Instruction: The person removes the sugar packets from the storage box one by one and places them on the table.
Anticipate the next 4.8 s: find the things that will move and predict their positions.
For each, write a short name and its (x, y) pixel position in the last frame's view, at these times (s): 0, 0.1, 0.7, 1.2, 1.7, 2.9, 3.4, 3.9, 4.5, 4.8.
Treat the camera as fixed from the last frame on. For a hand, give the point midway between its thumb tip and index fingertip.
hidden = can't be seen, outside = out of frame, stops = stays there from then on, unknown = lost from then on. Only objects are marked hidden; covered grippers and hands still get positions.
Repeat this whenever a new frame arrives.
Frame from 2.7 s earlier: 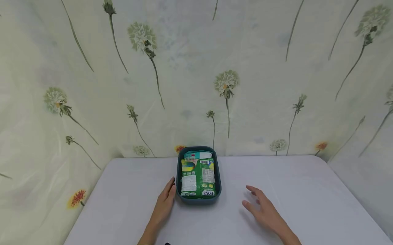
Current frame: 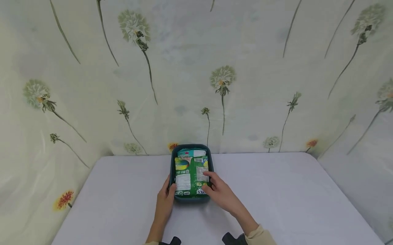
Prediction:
green candy packet: (192, 176) (192, 176) (192, 176) (192, 176) (191, 176) (191, 175) (191, 176) (192, 175) (196, 172) (198, 170)
right hand: (210, 177) (210, 176) (207, 174) (205, 174) (207, 173) (204, 172) (204, 171) (206, 169) (211, 167) (214, 166)

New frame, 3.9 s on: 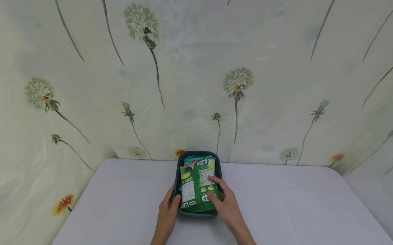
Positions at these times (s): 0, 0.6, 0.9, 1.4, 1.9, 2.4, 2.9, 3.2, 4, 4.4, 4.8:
green candy packet: (198, 185) (203, 182) (205, 180) (210, 180) (214, 179) (220, 176) (228, 175) (229, 174) (231, 175) (234, 175) (239, 174)
right hand: (214, 181) (220, 179) (224, 178) (229, 177) (233, 176) (240, 173) (247, 172) (247, 171) (251, 171) (254, 171) (260, 171)

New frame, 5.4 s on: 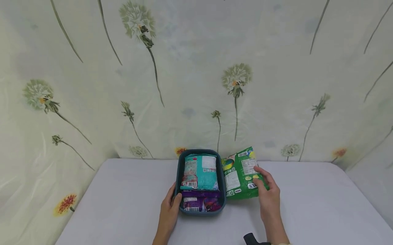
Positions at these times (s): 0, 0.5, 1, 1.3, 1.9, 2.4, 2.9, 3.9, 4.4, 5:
green candy packet: (241, 174) (239, 178) (240, 182) stops
right hand: (260, 170) (257, 172) (260, 178) (259, 179) (257, 181) (258, 182) (258, 181) (267, 178) (260, 172) (250, 169)

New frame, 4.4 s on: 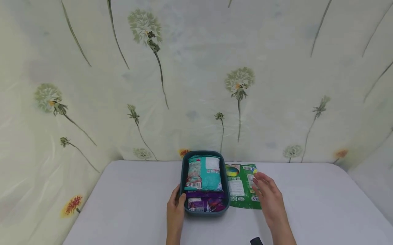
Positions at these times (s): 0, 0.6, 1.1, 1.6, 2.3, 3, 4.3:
right hand: (263, 173) (253, 170) (241, 172) (229, 177) unknown

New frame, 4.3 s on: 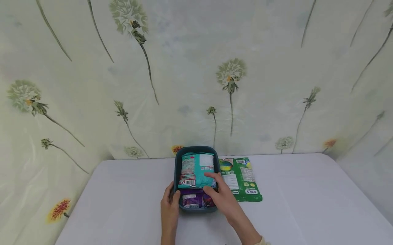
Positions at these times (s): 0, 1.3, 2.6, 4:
right hand: (211, 177) (208, 175) (211, 167) (217, 168)

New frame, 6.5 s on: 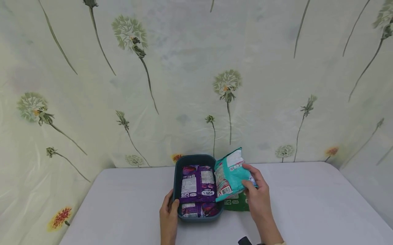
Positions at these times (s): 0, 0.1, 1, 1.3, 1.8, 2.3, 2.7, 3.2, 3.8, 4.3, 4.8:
teal candy packet: (233, 176) (235, 175) (248, 174) (254, 175) (260, 177) (265, 179) (269, 181) (271, 182) (270, 184) stops
right hand: (249, 169) (251, 169) (264, 168) (269, 169) (275, 171) (282, 173) (287, 177) (292, 179) (289, 185) stops

